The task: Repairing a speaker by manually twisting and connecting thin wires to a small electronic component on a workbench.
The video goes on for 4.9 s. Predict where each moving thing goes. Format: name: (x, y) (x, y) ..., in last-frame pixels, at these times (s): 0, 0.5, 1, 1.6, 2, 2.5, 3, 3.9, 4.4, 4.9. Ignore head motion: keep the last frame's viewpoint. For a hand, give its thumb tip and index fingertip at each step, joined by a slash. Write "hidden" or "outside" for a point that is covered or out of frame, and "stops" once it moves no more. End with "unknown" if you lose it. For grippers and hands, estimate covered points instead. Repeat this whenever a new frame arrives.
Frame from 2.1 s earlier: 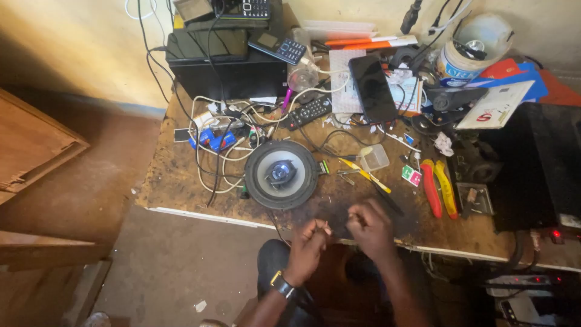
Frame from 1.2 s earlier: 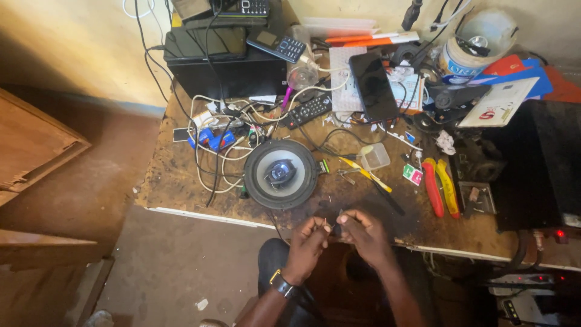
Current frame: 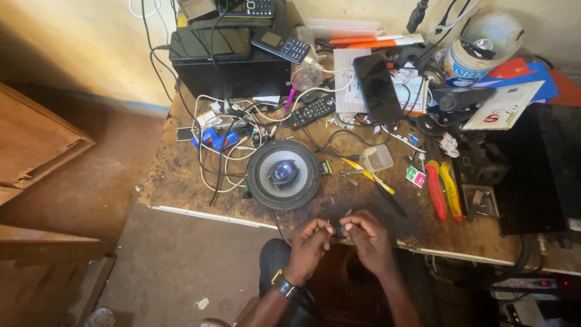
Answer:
left hand: (330, 229)/(331, 235) (338, 232)/(339, 239) (335, 230)/(342, 238) (335, 230)/(339, 235) (337, 229)/(338, 233) (337, 230)/(340, 231) (334, 230)/(338, 236) (335, 230)/(339, 232) (335, 230)/(339, 236) (335, 230)/(343, 232)
right hand: (349, 225)/(341, 224) (352, 228)/(349, 223) (348, 233)/(344, 227) (345, 232)/(344, 230) (345, 234)/(345, 232) (347, 233)/(345, 232) (340, 230)/(342, 234) (345, 217)/(346, 207) (346, 229)/(338, 224) (349, 226)/(343, 225)

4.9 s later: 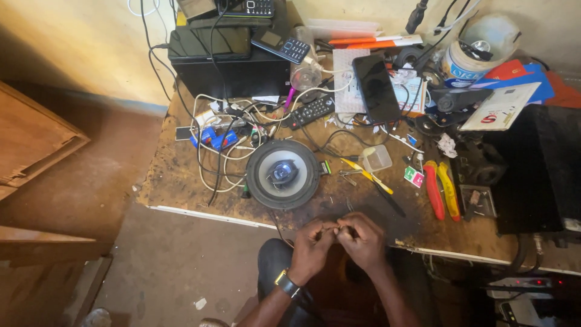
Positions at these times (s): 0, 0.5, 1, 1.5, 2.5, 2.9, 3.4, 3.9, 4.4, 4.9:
small metal cutting blade: (350, 205) (349, 204) (349, 203) (349, 205) (349, 204) hidden hidden hidden (340, 215) (341, 211)
left hand: (334, 229)/(341, 232) (329, 224)/(336, 226) (332, 227)/(338, 230) (335, 228)/(337, 229) (330, 227)/(337, 226) (330, 225)/(332, 228) (325, 220)/(328, 222) (326, 219)/(326, 223) (327, 221)/(329, 223) (335, 227)/(335, 232)
right hand: (348, 225)/(342, 225) (343, 222)/(342, 210) (340, 226)/(337, 223) (340, 229)/(340, 224) (343, 224)/(341, 222) (354, 213)/(351, 204) (352, 210)/(352, 209) (356, 216)/(359, 220) (341, 225)/(340, 211) (341, 225)/(336, 218)

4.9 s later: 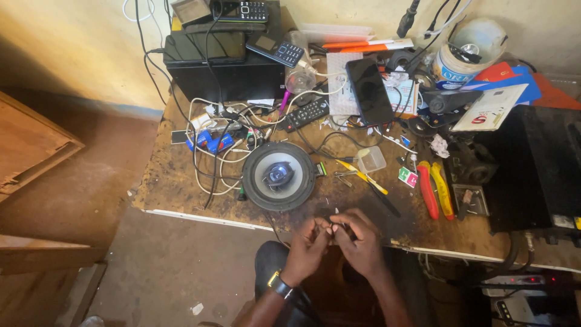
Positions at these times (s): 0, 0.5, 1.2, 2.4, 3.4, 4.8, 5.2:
right hand: (337, 226)/(332, 218) (336, 226)/(336, 223) (343, 232)/(340, 226) (339, 234)/(338, 232) (336, 229)/(333, 232) (338, 226)/(331, 223) (341, 224)/(337, 225)

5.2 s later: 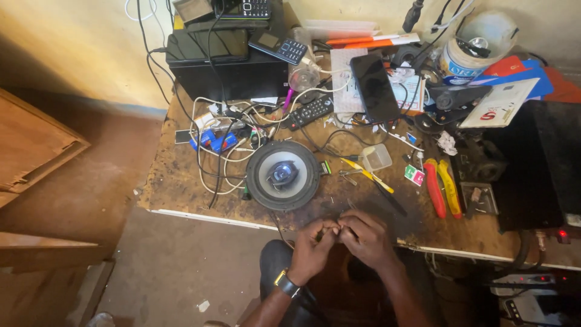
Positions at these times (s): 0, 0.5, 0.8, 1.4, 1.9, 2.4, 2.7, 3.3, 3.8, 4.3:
right hand: (347, 224)/(343, 225) (355, 208)/(353, 203) (348, 219)/(340, 211) (338, 228)/(336, 231) (342, 231)/(336, 219) (338, 229)/(337, 234) (346, 219)/(349, 237) (341, 226)/(341, 234) (343, 231)/(338, 221) (340, 223)/(343, 233)

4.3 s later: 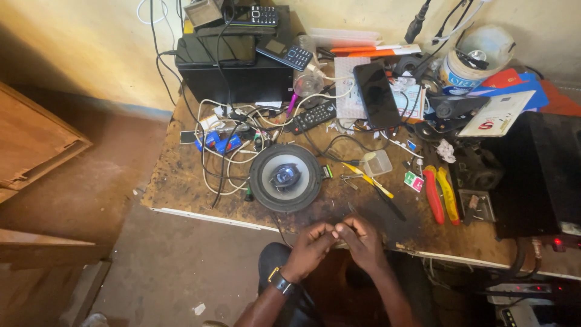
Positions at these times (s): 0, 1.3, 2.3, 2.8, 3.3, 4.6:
small metal cutting blade: (351, 209) hidden (350, 186) (351, 170) stops
left hand: (337, 232)/(335, 242) (328, 229)/(327, 229) (322, 228)/(321, 229) (322, 228)/(322, 230) (322, 229)/(321, 229) (324, 222)/(323, 225)
right hand: (340, 226)/(343, 236) (363, 214)/(364, 215) (350, 203)/(344, 194) (358, 199)/(349, 195) (340, 194)/(332, 195) (368, 220)/(358, 220)

